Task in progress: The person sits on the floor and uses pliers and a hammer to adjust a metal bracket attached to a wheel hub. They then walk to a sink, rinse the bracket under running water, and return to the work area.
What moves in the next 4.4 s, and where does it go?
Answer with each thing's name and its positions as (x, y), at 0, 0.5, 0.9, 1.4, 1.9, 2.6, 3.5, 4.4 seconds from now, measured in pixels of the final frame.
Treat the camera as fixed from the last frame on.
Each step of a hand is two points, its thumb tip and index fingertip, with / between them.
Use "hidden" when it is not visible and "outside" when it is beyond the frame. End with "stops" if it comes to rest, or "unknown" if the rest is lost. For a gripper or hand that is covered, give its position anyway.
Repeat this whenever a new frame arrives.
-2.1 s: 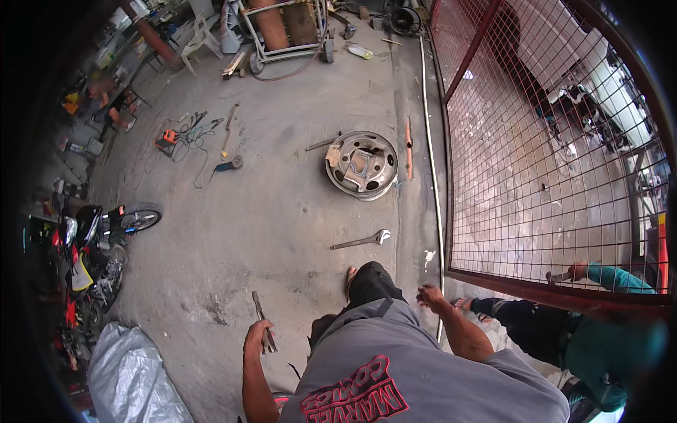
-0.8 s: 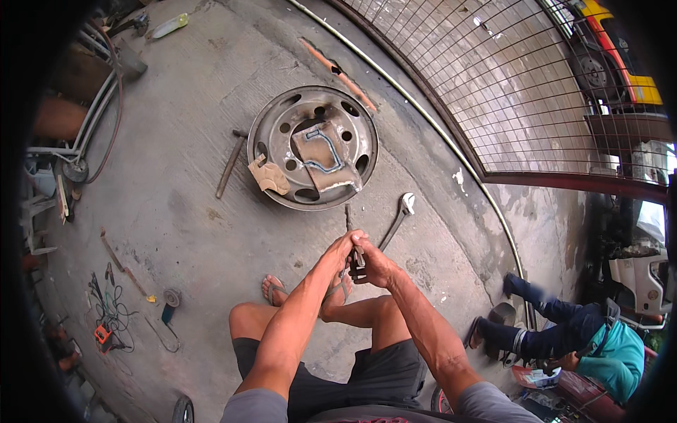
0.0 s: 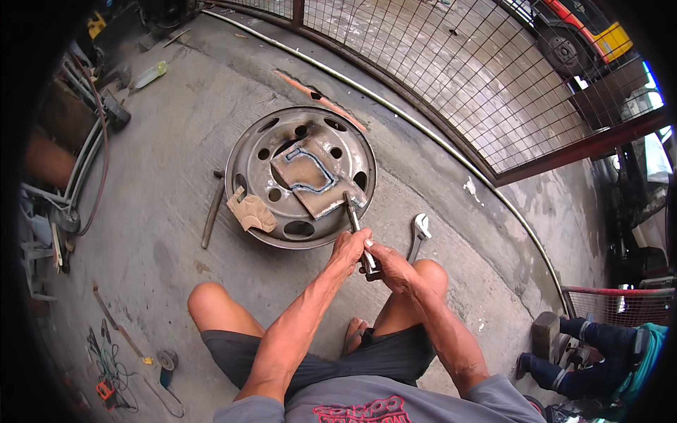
metal locking pliers: (359, 233) (345, 243) (353, 246) (379, 250) (362, 259) (251, 272) (222, 244) (203, 209)
notched steel plate bracket: (317, 176) (317, 182) (329, 189) (373, 187) (342, 194) (222, 243) (206, 206) (215, 158)
left hand: (371, 231)/(366, 246) (354, 252)/(349, 262) (359, 261)/(349, 271) (383, 270)/(368, 274) (370, 279)/(358, 280) (262, 283)/(270, 286) (230, 258)/(233, 266) (208, 216)/(205, 216)
right hand: (367, 241)/(358, 252) (344, 287)/(340, 276) (343, 289)/(346, 276) (361, 299)/(363, 274) (349, 320)/(361, 280) (253, 317)/(274, 286) (216, 288)/(229, 273) (203, 223)/(212, 241)

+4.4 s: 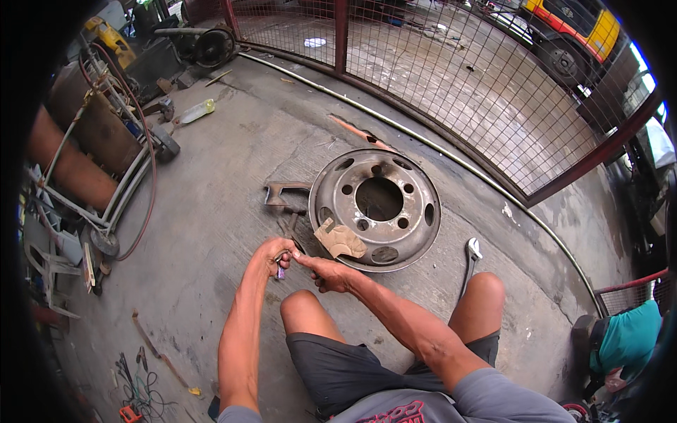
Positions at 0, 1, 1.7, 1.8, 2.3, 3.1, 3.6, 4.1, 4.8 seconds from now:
metal locking pliers: (290, 239) (217, 228) (242, 279) (243, 276) (243, 268) (244, 274) stops
notched steel plate bracket: (287, 198) (287, 198) (287, 198) (287, 198) (287, 198) (287, 198) (287, 198) (286, 188) (299, 174)
hammer: (295, 218) (295, 218) (295, 218) (295, 218) (295, 218) (272, 237) (285, 231) (279, 212) (289, 220)
bunch of thin metal wires: hidden (325, 146) (325, 146) (325, 146) (325, 146) (330, 143) (354, 100) (444, 118) (479, 147)
left hand: (294, 246)/(292, 246) (226, 226)/(222, 235) (251, 279)/(241, 292) (253, 277)/(239, 289) (248, 270)/(236, 278) (290, 273)/(282, 275) (295, 264)/(289, 268) (283, 239)/(276, 240) (284, 246)/(271, 256)
right hand: (296, 250)/(296, 270) (409, 142)/(404, 140) (369, 129)/(377, 131) (361, 131)/(369, 132) (341, 148)/(333, 139) (340, 141)/(340, 140) (360, 85)/(358, 85) (460, 121)/(455, 118) (488, 149)/(484, 155)

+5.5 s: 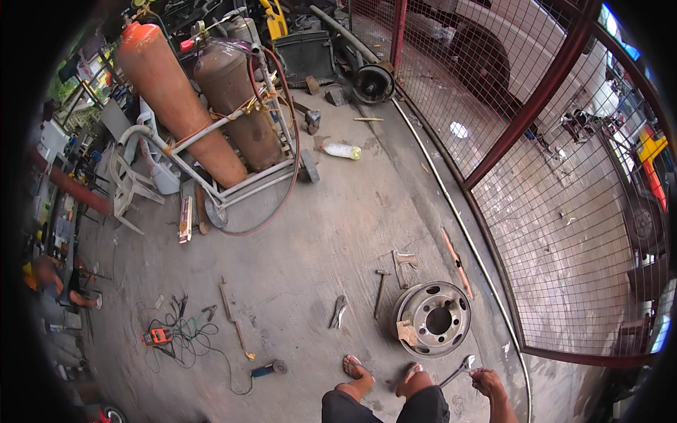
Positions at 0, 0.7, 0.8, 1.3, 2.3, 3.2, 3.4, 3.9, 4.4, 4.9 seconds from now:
bunch of thin metal wires: (473, 373) (397, 218) (383, 209) (337, 207) (342, 218) (363, 115) (363, 88) (332, 54) (319, 41) (314, 30)
single thin metal wire: hidden hidden hidden hidden (320, 210) (355, 124) (353, 100) (324, 71) (310, 56) (304, 46)
left hand: outside (280, 284)/(276, 292) (283, 274)/(277, 281) (299, 210)/(293, 215) (320, 210)/(319, 213) (356, 121)/(354, 125) (353, 98)/(352, 102) (327, 69)/(326, 71) (312, 52)/(310, 56) (307, 41)/(301, 48)
right hand: (472, 372)/(474, 374) (397, 217)/(398, 211) (379, 207)/(381, 203) (326, 203)/(328, 207) (331, 213)/(334, 220) (361, 121)/(361, 123) (359, 96)/(359, 98) (331, 66)/(331, 68) (316, 51)/(317, 53) (311, 40)/(308, 39)

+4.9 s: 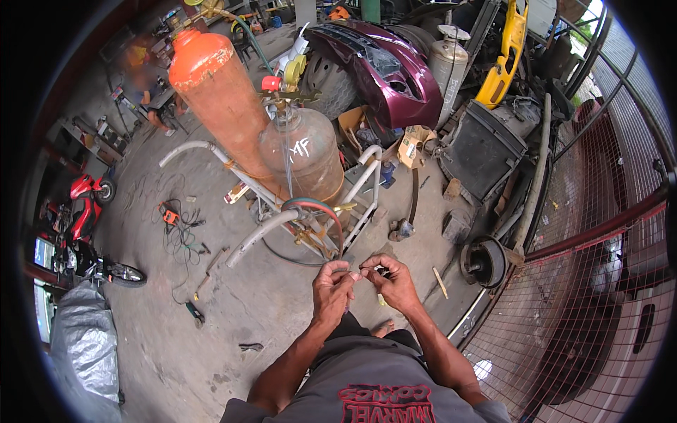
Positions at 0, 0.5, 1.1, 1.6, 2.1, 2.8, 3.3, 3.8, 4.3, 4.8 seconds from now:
bunch of thin metal wires: (377, 272) (368, 266) (356, 191) (363, 213) (331, 240) (326, 231) (322, 235) (326, 232) stops
single thin metal wire: (348, 273) (344, 270) (208, 204) (276, 207) hidden hidden hidden hidden hidden hidden
left hand: (355, 273)/(349, 266) (346, 269)/(344, 263) (211, 201)/(214, 204) (279, 208)/(281, 213) (293, 255)/(295, 258) (296, 254)/(297, 254) (307, 231)/(307, 222) (307, 232)/(309, 220) stops
right hand: (367, 273)/(366, 268) (354, 264)/(354, 263) (344, 191)/(344, 191) (354, 214)/(355, 216) (326, 240)/(328, 239) (316, 225)/(316, 224) (319, 227)/(319, 227) stops

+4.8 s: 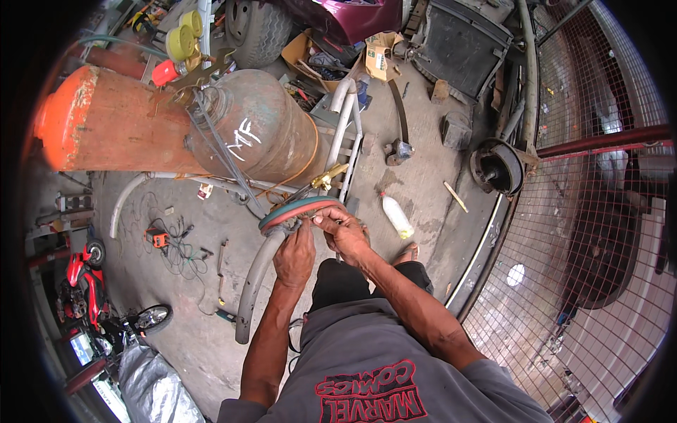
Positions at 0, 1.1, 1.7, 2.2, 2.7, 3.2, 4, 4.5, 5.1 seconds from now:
bunch of thin metal wires: (330, 222) (360, 236) (408, 254) (393, 264) (374, 279) (362, 273) (369, 196) (305, 158) (273, 179)
single thin metal wire: hidden hidden hidden hidden hidden (347, 293) hidden hidden (358, 353)
left hand: (307, 230)/(305, 217) (320, 239)/(317, 226) (409, 270)/(405, 267) (393, 284)/(392, 279) (380, 292)/(380, 294) (354, 288)/(353, 287) (320, 319)/(320, 321) (337, 334)/(338, 338) (352, 341)/(354, 343)
right hand: (317, 218)/(314, 220) (386, 195)/(346, 213) (458, 214)/(389, 220) (401, 270)/(385, 254) (374, 279)/(367, 277) (364, 278)/(363, 280) (375, 185)/(361, 191) (304, 166)/(305, 166) (272, 187)/(273, 186)

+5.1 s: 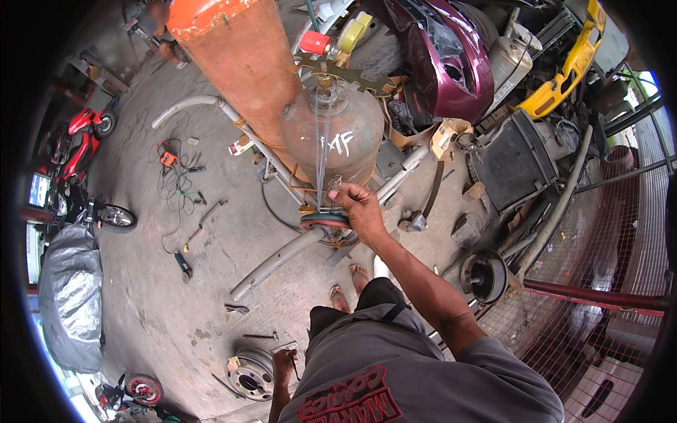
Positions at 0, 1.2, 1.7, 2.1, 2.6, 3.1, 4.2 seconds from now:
bunch of thin metal wires: (335, 188) (334, 206) (328, 206) hidden hidden hidden hidden
left hand: (295, 351)/(295, 354) (298, 358)/(299, 359) (303, 363)/(303, 364) (282, 354)/(282, 355) (291, 358)/(291, 360) (325, 389)/(328, 390) (314, 395)/(322, 392)
right hand: (332, 194)/(331, 193) (343, 214)/(334, 205) (332, 216)/(323, 202) (329, 219)/(319, 207) (333, 211)/(322, 200) (396, 266)/(394, 267) (238, 323)/(244, 321)

